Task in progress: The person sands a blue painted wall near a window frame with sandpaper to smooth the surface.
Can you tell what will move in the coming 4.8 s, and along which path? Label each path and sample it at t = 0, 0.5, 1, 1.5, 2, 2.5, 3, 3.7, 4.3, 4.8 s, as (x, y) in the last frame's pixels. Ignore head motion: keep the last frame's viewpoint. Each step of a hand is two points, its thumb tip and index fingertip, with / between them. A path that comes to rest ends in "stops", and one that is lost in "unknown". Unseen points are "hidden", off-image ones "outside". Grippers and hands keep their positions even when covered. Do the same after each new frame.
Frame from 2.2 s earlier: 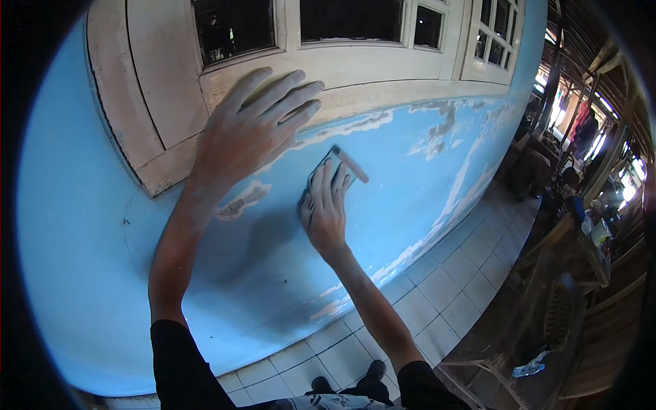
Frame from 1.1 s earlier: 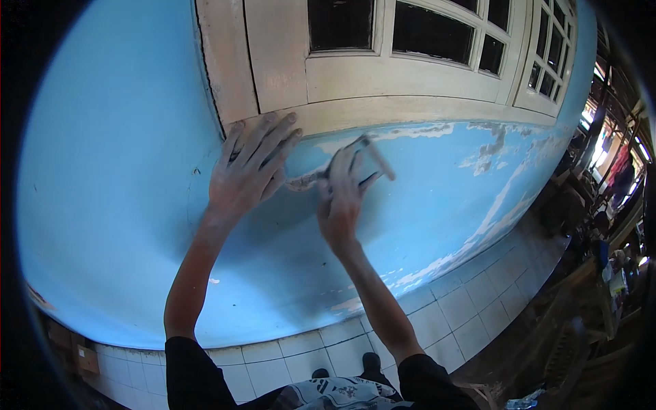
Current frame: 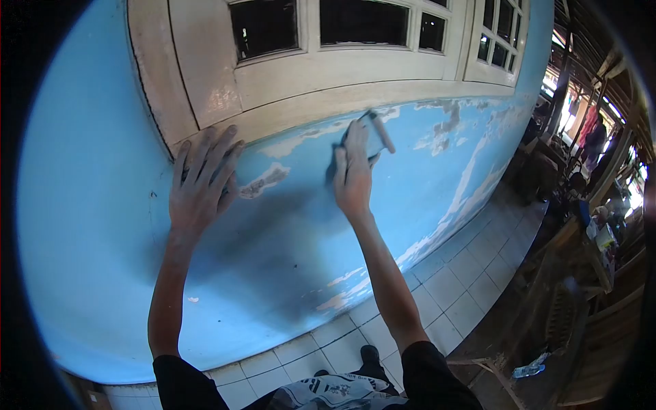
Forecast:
gray sanding block with sandpaper: (368, 138) (396, 138) (415, 135) (389, 146) (411, 127) (424, 123) (428, 121) (388, 168) (433, 127) (448, 124)
left hand: (224, 171)/(239, 142) (220, 183)/(238, 155) (297, 167)/(319, 139) (297, 165)/(312, 134) (299, 160)/(312, 132) unknown
right hand: (332, 151)/(347, 124) (367, 140)/(391, 123) (392, 142)/(413, 123) (373, 172)/(373, 147) (393, 148)/(397, 119) (403, 143)/(411, 112) (406, 141)/(412, 111) (377, 187)/(380, 164) (415, 135)/(428, 117) (438, 125)/(445, 112)

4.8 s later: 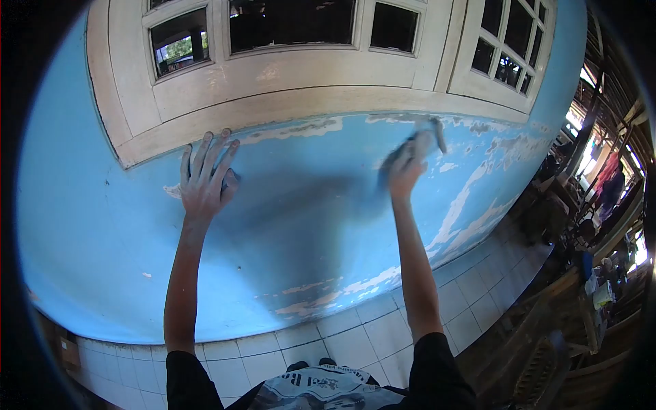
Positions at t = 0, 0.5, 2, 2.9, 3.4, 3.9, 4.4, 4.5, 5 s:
gray sanding block with sandpaper: (420, 143) (392, 146) (365, 127) (376, 159) (369, 164) (394, 134) (394, 133) (395, 134) (368, 161)
right hand: (407, 143)/(420, 129) (367, 153)/(392, 136) (339, 136)/(367, 115) (358, 167)/(373, 147) (357, 156)/(363, 158) (366, 138)/(400, 122) (370, 140)/(396, 122) (376, 142)/(395, 123) (349, 167)/(359, 148)

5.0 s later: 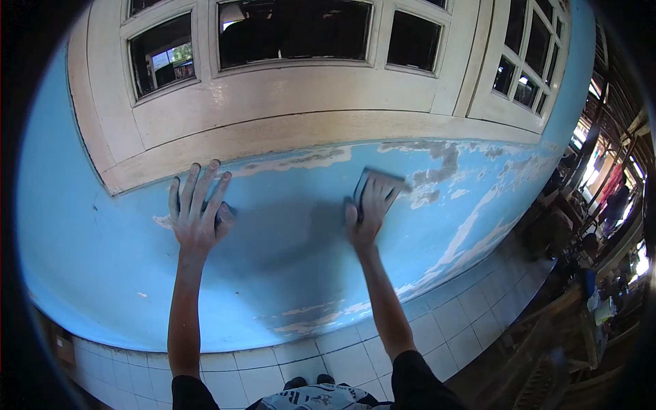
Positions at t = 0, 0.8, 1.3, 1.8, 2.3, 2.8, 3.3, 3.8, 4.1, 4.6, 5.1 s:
gray sanding block with sandpaper: (378, 192) (340, 209) (341, 156) (305, 223) (287, 211) (267, 203) (263, 196) (248, 208) (250, 207) (233, 214) (218, 235)
right hand: (356, 199)/(368, 177) (318, 216)/(323, 198) (308, 168)/(315, 145) (281, 231)/(280, 215) (267, 227)/(264, 207) (245, 221)/(239, 203) (259, 217)/(238, 201) (238, 232)/(218, 209) (236, 230)/(221, 207) (221, 234)/(208, 213) (220, 257)/(194, 237)

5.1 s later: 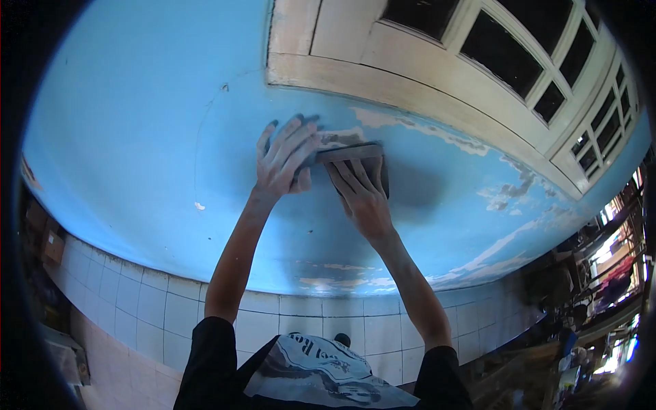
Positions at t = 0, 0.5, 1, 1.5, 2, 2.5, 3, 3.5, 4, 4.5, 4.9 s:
gray sanding block with sandpaper: (356, 170) (358, 168) (356, 151) (397, 172) (352, 146) (393, 169) (345, 152) (366, 148) (376, 156) (378, 154) (396, 168)
left hand: (304, 160)/(319, 136) (391, 208)/(361, 153) (398, 172)/(367, 133) (402, 180)/(409, 154) (371, 157)/(358, 128) (401, 185)/(405, 157) (364, 156)/(351, 128) (384, 163)/(381, 131) (390, 183)/(399, 149) (391, 170)/(394, 141) (393, 186)/(408, 160)
right hand: (343, 191)/(330, 163) (404, 187)/(394, 160) (448, 135)/(441, 111) (444, 129)/(439, 107) (444, 129)/(439, 106) (442, 131)/(441, 105) (441, 132)/(444, 105) (441, 136)/(443, 108) stops

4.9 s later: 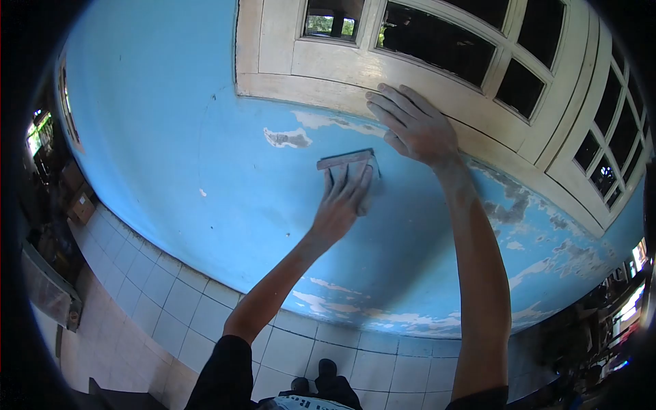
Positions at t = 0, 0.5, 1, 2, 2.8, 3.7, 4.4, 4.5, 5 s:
gray sanding block with sandpaper: (350, 173) (376, 185) (381, 160) (389, 150) (313, 156) (294, 142) (339, 165) (359, 176) (290, 143)
left hand: (349, 191)/(360, 165) (370, 206)/(388, 179) (402, 192)/(410, 158) (409, 180)/(411, 144) (333, 168)/(320, 143) (330, 166)/(326, 136) (353, 186)/(358, 153) (363, 200)/(377, 172) (306, 162)/(300, 130)
right hand: (387, 136)/(372, 104) (453, 159)/(439, 128) (458, 160)/(445, 129) (457, 160)/(448, 128) (462, 155)/(452, 128) (464, 154)/(455, 127) (462, 155)/(456, 127) (462, 157)/(457, 130) (465, 159)/(460, 131)

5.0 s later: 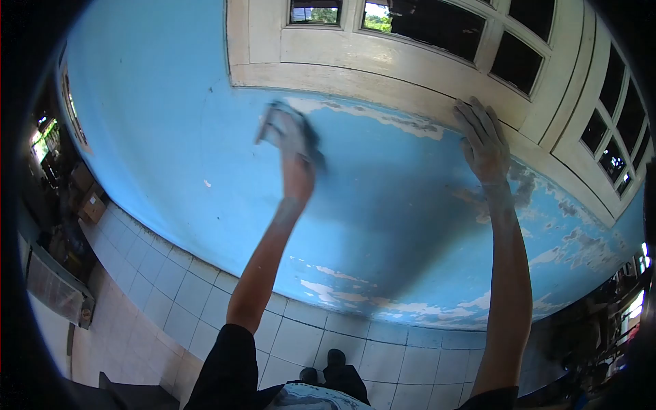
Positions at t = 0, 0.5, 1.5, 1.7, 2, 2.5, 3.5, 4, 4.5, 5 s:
gray sanding block with sandpaper: (284, 129) (298, 135) (276, 144) (262, 114) (265, 114) (291, 144) (291, 130) (286, 127) (257, 141) (303, 152)
left hand: (301, 147)/(293, 116) (305, 158)/(313, 141) (295, 162)/(284, 127) (285, 129)/(268, 96) (289, 125)/(271, 95) (316, 159)/(303, 126) (315, 150)/(305, 113) (308, 147)/(298, 111) (277, 151)/(267, 124) (318, 172)/(319, 141)

